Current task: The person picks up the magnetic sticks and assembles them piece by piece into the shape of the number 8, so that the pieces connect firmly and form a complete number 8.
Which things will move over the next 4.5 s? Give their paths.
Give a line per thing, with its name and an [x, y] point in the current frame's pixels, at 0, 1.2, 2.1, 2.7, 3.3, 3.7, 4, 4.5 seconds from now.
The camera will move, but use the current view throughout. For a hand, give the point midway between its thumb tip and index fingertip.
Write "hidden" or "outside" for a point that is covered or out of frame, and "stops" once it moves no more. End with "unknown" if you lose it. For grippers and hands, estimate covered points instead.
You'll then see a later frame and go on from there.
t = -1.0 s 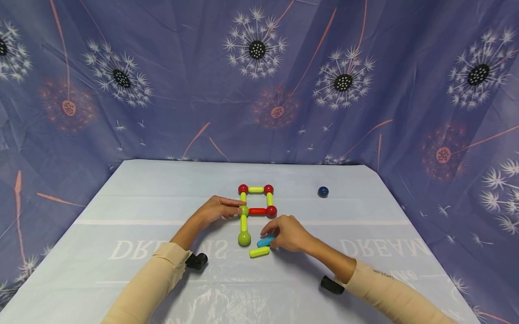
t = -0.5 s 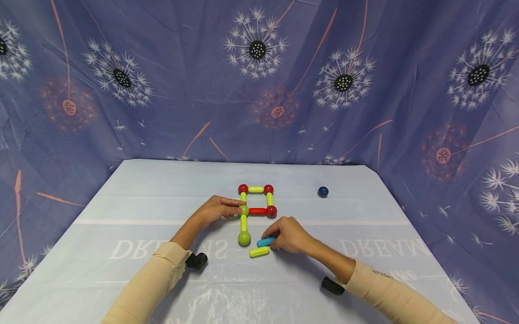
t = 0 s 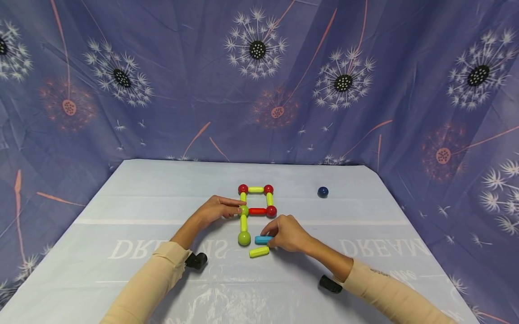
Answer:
left hand: [243, 208] [243, 208] [240, 219] [247, 238] [248, 231] stops
right hand: [264, 244] [259, 244] [260, 243] [260, 242] [261, 235] [271, 221] [284, 207] [303, 195]

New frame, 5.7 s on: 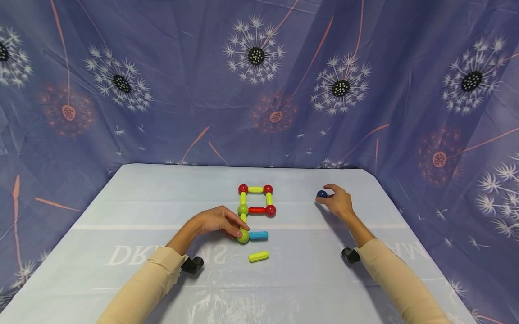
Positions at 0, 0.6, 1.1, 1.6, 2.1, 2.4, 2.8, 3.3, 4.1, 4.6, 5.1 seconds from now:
dark blue magnetic ball: [322, 195] [321, 196] [322, 196] [315, 199] [287, 214] [279, 225] [276, 233] stops
right hand: [323, 193] [322, 195] [323, 196] [314, 199] [286, 217] [277, 229] [274, 237] [274, 238] [273, 239] [271, 236] [264, 234]

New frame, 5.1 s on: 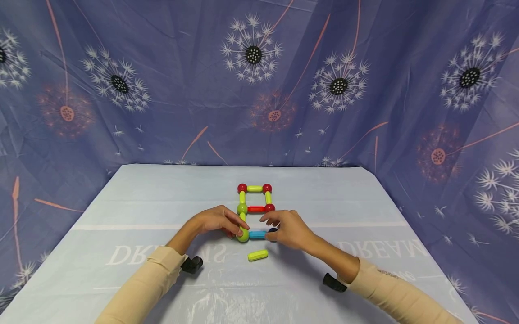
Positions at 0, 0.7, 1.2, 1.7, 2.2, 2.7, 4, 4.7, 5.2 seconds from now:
yellow-green magnetic stick: [258, 255] [258, 255] [257, 255] [257, 255] [256, 254] [259, 237] [273, 217] stops
right hand: [262, 233] [250, 253] [251, 259] [251, 261] [251, 258] [254, 239] [271, 217] stops

